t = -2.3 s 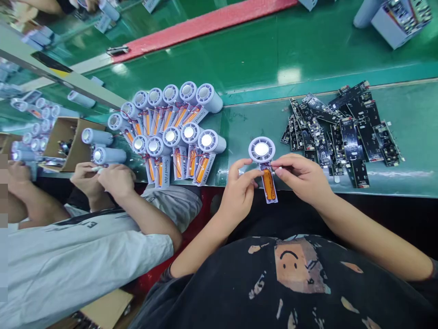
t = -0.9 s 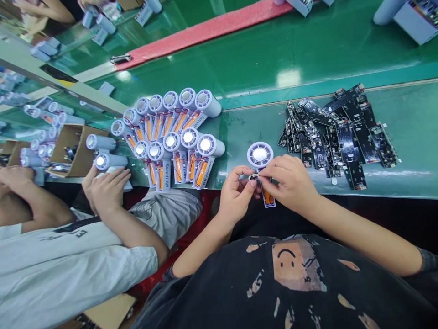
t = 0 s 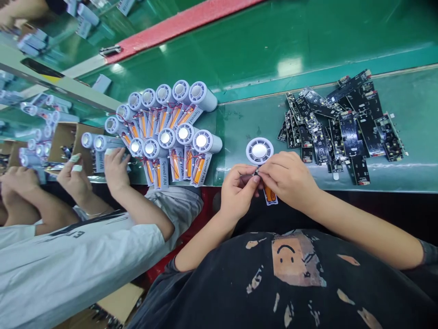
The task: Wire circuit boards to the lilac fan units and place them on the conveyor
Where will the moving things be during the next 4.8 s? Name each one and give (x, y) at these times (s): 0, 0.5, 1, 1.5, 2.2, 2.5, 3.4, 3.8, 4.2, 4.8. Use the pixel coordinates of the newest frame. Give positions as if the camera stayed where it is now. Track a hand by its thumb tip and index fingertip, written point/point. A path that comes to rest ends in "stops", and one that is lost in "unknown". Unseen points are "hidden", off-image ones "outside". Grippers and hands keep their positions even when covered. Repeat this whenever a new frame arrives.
black circuit board: (249, 176) (250, 175) (249, 174) (250, 176) (250, 175) (250, 175) (269, 184) (278, 193) (284, 188) (278, 186)
left hand: (260, 176)/(255, 171) (256, 176)/(251, 169) (258, 176)/(263, 175) (258, 175)/(260, 174) (255, 174)/(256, 170) (256, 175)/(257, 172) (272, 222)/(258, 168) (274, 184)/(273, 169) (255, 174)/(260, 171) (254, 168)/(257, 167)
right hand: (260, 171)/(261, 179) (274, 175)/(271, 179) (262, 174)/(263, 181) (264, 174)/(262, 178) (262, 170)/(265, 176) (261, 170)/(264, 175) (260, 197)/(274, 203) (262, 196)/(270, 205) (276, 184)/(274, 196) (267, 180)/(267, 189)

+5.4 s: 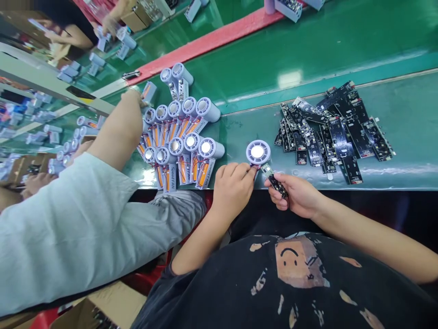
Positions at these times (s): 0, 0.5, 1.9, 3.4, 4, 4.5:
black circuit board: (276, 183) (278, 178) (277, 176) (283, 180) stops
left hand: (253, 174)/(257, 170) (253, 166)/(262, 145) (255, 172)/(256, 151) (262, 189)/(263, 177) stops
right hand: (271, 174)/(265, 184) (273, 172)/(270, 179) (274, 181)/(270, 171) (278, 183)/(270, 172) stops

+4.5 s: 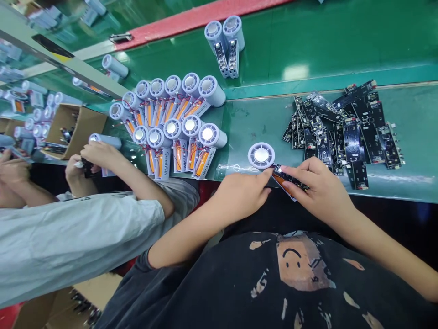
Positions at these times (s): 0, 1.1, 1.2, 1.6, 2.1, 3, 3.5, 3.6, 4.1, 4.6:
lilac handheld fan unit: (266, 164) (269, 169) (267, 169) (268, 169) (269, 169) outside outside outside outside outside
black circuit board: (291, 178) (285, 178) (286, 181) (291, 181) (286, 178) outside outside outside outside outside
lilac handheld fan unit: (208, 143) (208, 143) (208, 143) (208, 143) (208, 143) (208, 143) (208, 143) (208, 143) (209, 146) (253, 143)
lilac handheld fan unit: (192, 135) (192, 135) (192, 135) (192, 135) (192, 135) (192, 135) (192, 135) (192, 135) (192, 135) (201, 138)
left hand: (264, 189)/(269, 171) (274, 177)/(277, 168) (274, 175)/(277, 168) (275, 176)/(277, 169) (273, 176)/(277, 168) (248, 165)/(246, 148) (255, 166)/(259, 161) (256, 167)/(261, 162) (214, 165)/(214, 157) (251, 172)/(248, 152)
right hand: (286, 181)/(279, 170) (281, 180)/(280, 167) (284, 182)/(287, 162) (297, 186)/(292, 178) (287, 186)/(279, 176) outside outside outside outside (349, 152)/(352, 139)

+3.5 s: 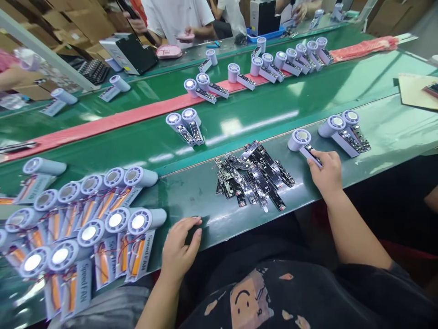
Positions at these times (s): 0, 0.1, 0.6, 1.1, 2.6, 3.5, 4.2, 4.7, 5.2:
lilac handheld fan unit: (142, 232) (142, 232) (139, 233) (190, 207) (205, 205) (205, 205) (206, 207) (201, 211) (206, 209)
black circuit board: hidden hidden hidden hidden (270, 174) (215, 246) (203, 222) (199, 221) (187, 221)
left hand: (197, 229)/(200, 221) (198, 229)/(201, 221) (148, 251)/(146, 243) (195, 235)/(186, 218) (192, 224)/(197, 218) (206, 254)/(214, 239) (212, 220)/(211, 225) (208, 219)/(206, 224) (201, 217)/(200, 221)
right hand: (309, 160)/(309, 152) (309, 160)/(309, 152) (299, 169)/(305, 157) (260, 185)/(260, 175) (266, 173)/(263, 167) (239, 248)/(225, 249) (213, 215)/(212, 214) (207, 223)/(196, 213) (221, 213)/(222, 216)

